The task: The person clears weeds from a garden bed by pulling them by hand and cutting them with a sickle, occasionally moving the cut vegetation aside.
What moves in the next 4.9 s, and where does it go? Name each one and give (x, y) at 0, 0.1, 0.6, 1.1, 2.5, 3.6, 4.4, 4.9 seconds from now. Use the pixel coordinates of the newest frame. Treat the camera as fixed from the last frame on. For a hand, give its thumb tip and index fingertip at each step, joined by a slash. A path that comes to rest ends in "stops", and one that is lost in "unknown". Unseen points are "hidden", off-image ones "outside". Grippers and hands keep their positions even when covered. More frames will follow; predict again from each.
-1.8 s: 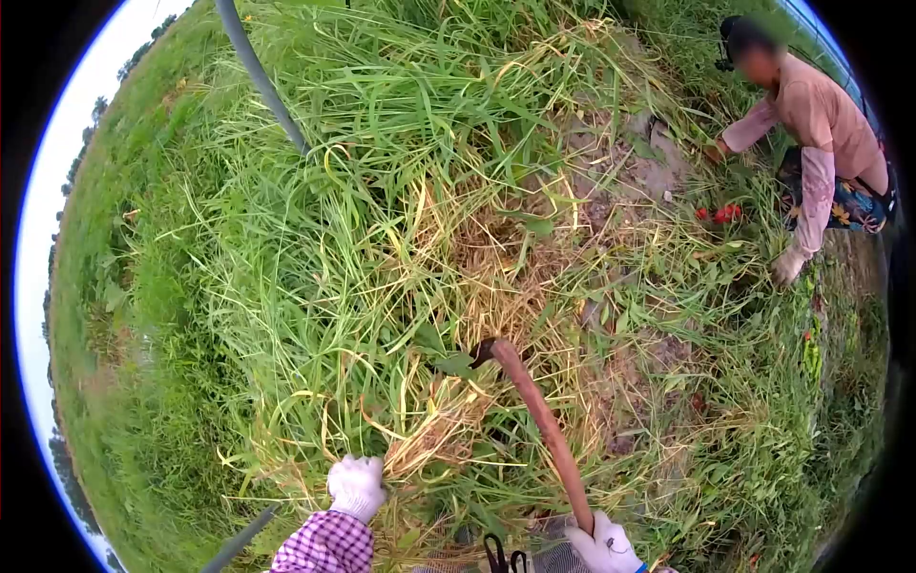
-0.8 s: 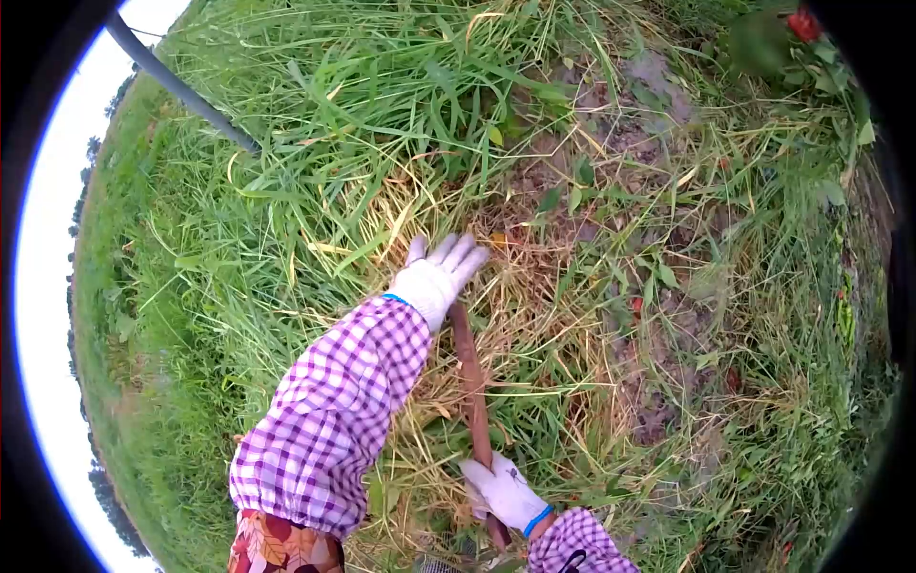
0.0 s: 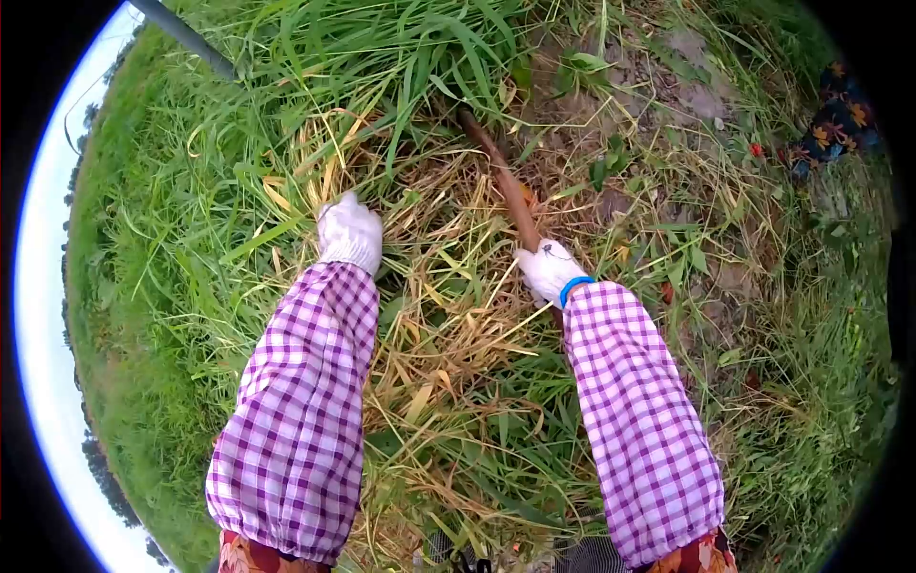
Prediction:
wooden-handled sickle: (514, 198) (522, 194) (584, 363) (454, 220) (425, 251) (414, 278) (530, 317) (573, 172)
large bundle of green and dry grass: (329, 172) (329, 162) (255, 215) (287, 218) (269, 231) (260, 319) (308, 387) (312, 403)
left hand: (346, 255)/(349, 233) (362, 220)/(345, 206) (298, 314)/(306, 282) (311, 303)/(321, 274) (276, 325)/(278, 292) (262, 424)/(260, 396) (294, 492)/(293, 480) (312, 520)/(313, 505)
right hand: (516, 250)/(523, 268) (532, 259)/(539, 274) (595, 508)/(612, 508) (462, 271)/(469, 269) (435, 297)/(454, 313) (434, 340)/(446, 343) (555, 480)/(578, 470) (654, 264)/(671, 254)

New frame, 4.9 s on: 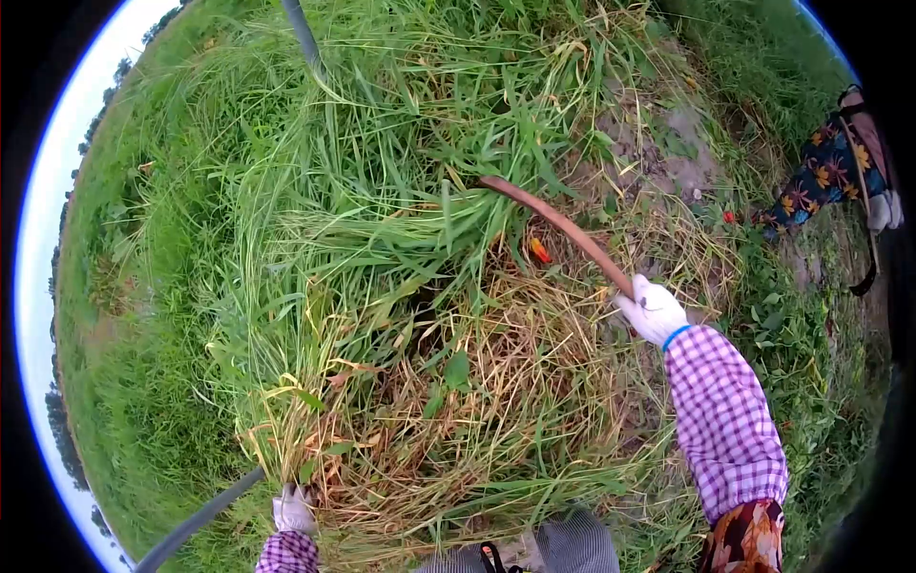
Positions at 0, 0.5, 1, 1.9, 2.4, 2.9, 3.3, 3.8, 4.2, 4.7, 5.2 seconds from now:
wooden-handled sickle: (570, 229) (618, 260) (672, 358) (583, 376) (533, 424) (495, 262) (616, 335) (505, 312) (512, 310) (531, 398) (456, 273)
large bundle of green and dry grass: (315, 394) (328, 393) (351, 309) (291, 308) (292, 334) (292, 334) (292, 334) (292, 334) (318, 377) (323, 400) (316, 395)
left hand: (300, 503)/(302, 490) (311, 520)/(313, 499) (406, 364)/(404, 287) (303, 394)/(292, 371) (456, 325)/(428, 286) (414, 331)/(399, 320) (395, 329)/(389, 319) (402, 353)/(398, 341) (392, 407)/(390, 394) (379, 440)/(377, 421) (371, 454)/(359, 429)
right hand: (620, 300)/(634, 294) (647, 354)/(658, 349) (704, 431)/(718, 427) (567, 432)/(570, 444) (529, 534)/(531, 534) (523, 321)/(539, 320) (639, 451)/(648, 454) (546, 383)/(556, 380) (549, 403)/(562, 401) (565, 475)/(582, 477) (454, 326)/(465, 335)

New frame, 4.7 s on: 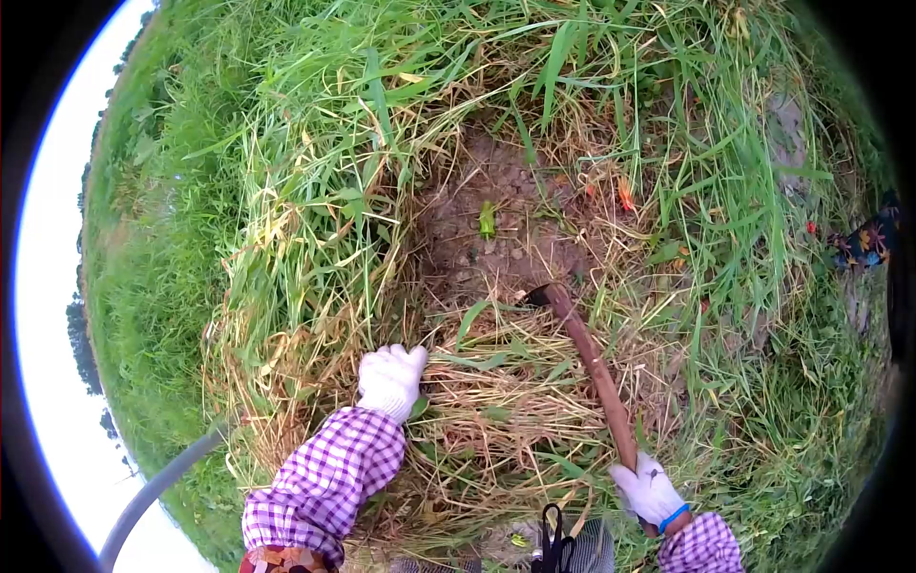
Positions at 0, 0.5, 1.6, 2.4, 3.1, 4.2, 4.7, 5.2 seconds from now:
wooden-handled sickle: (595, 370) (547, 196) (489, 262) (564, 159) (570, 332) (573, 270) (618, 459) (454, 470)
large bundle of green and dry grass: (343, 329) (337, 321) (326, 335) (343, 290) (335, 302) (351, 482) (359, 451) (341, 474)
left hand: (406, 388)/(407, 363) (392, 402)/(383, 369) (390, 401)/(380, 369) (378, 348)/(375, 313) (379, 385)/(365, 346) (408, 565)/(390, 531) (376, 555)/(361, 536) (354, 552)/(316, 538)
right hand: (613, 472)/(626, 475) (533, 263)/(542, 278) (502, 320)/(511, 336) (542, 216)/(548, 232) (617, 418)/(621, 425) (571, 384)/(582, 383) (596, 559)/(604, 554) (454, 500)/(463, 510)

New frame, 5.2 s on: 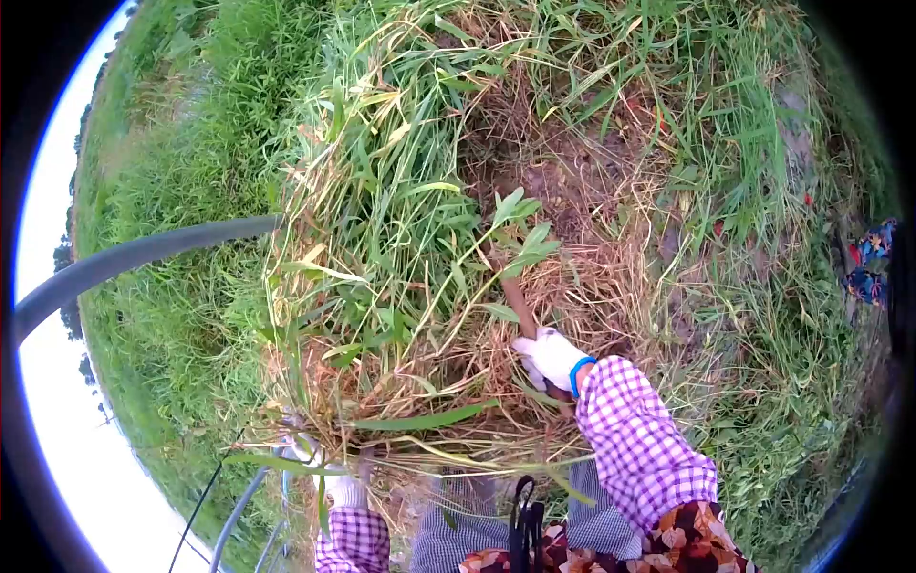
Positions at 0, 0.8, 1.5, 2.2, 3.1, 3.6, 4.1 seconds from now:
wooden-handled sickle: (518, 304) (577, 435) outside (798, 522) (780, 494) (778, 516) (643, 275)
large bundle of green and dry grass: (379, 315) (430, 264) (820, 409) (684, 366) (775, 392) (768, 379) (768, 379)
left hand: (371, 436)/(324, 417) (410, 347)/(419, 347) (777, 519)/(762, 483) (490, 449)/(478, 411) (383, 486)/(370, 463) (521, 491)/(500, 449) (538, 538)/(538, 492)
right hand: (514, 343)/(524, 357) (569, 541)/(581, 537) outside (716, 567)/(714, 564) (754, 563)/(761, 562) outside (620, 341)/(625, 350)

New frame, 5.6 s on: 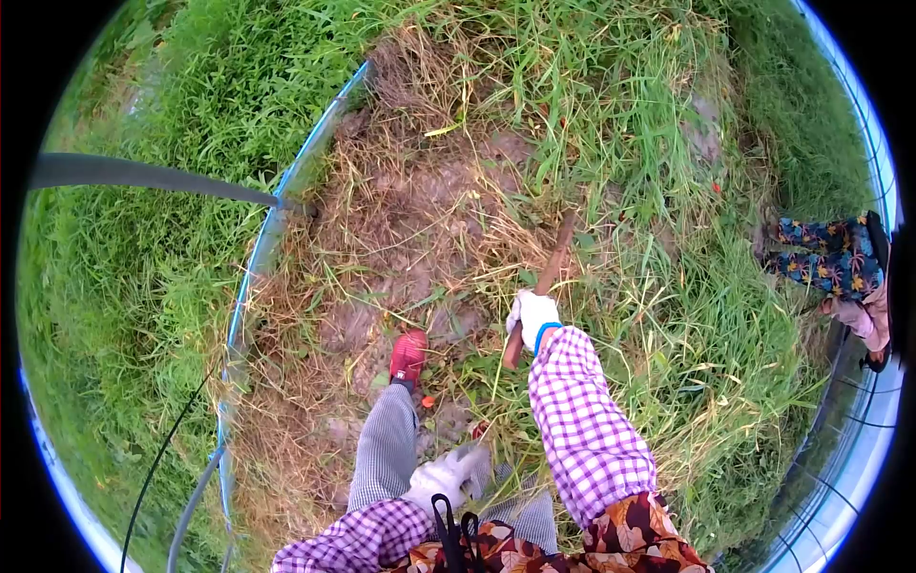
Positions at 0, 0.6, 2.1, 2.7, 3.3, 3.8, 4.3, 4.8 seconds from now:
wooden-handled sickle: (551, 269) (577, 360) (817, 436) (632, 443) outside outside (765, 493) (698, 506)
clump of dry cut weeds: (537, 272) (541, 315) (727, 437) (619, 375) (771, 524) (712, 516) stops
left hand: (469, 483)/(482, 449) (470, 486)/(474, 439) (326, 488)/(316, 463) (392, 495)/(373, 466) outside/(759, 559) (502, 217)/(494, 200) (187, 436)/(178, 404) (204, 556)/(188, 530)
right hand: (518, 291)/(518, 303) (578, 423)/(579, 430) (750, 494)/(749, 490) (620, 492)/(621, 489) outside outside (727, 519)/(720, 526) (690, 508)/(686, 516)

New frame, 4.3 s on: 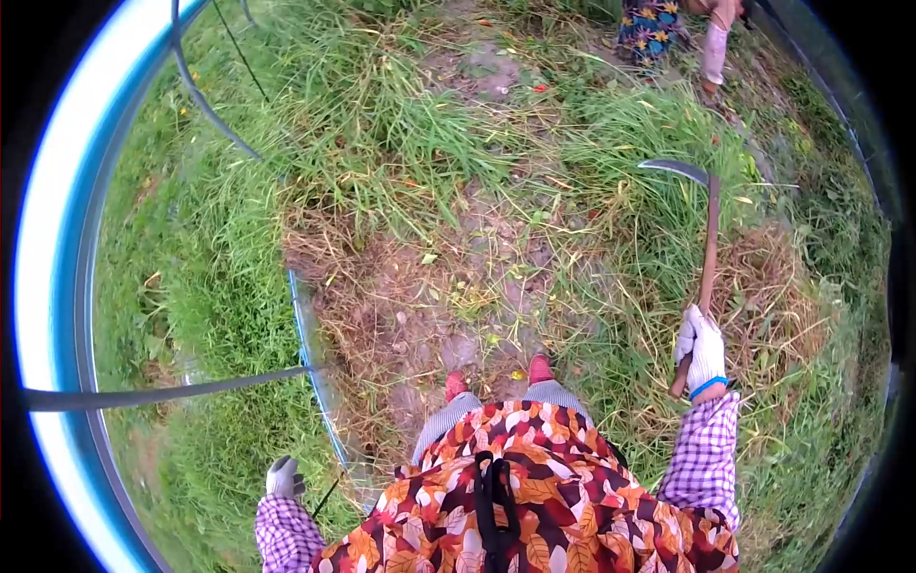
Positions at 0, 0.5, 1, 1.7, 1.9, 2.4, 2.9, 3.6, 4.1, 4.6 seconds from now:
wooden-handled sickle: (711, 244) (742, 309) (731, 324) (743, 271) (663, 262) (494, 144) (382, 173) (319, 173) (341, 239) (355, 254)
tuft of brown grass: (318, 244) (318, 244) (318, 244) (318, 244) (318, 244) (318, 244) (318, 244) (318, 244) (318, 244) (277, 256)
left hand: (292, 461)/(290, 458) (316, 529)/(312, 525) (341, 543)/(335, 538) (181, 389)/(172, 411) (165, 386)/(162, 387) (167, 388)/(173, 390) (173, 398)/(173, 401) (190, 399)/(196, 407) (301, 269)/(301, 244) (286, 273)/(284, 271)
right hand: (694, 305)/(693, 318) (738, 318)/(737, 328) (738, 309)/(738, 319) (752, 280)/(756, 295) (680, 293)/(683, 304) (529, 216)/(539, 220) (415, 203)/(431, 207) (341, 194)/(353, 190) (352, 258)/(365, 261) (355, 276)/(362, 278)

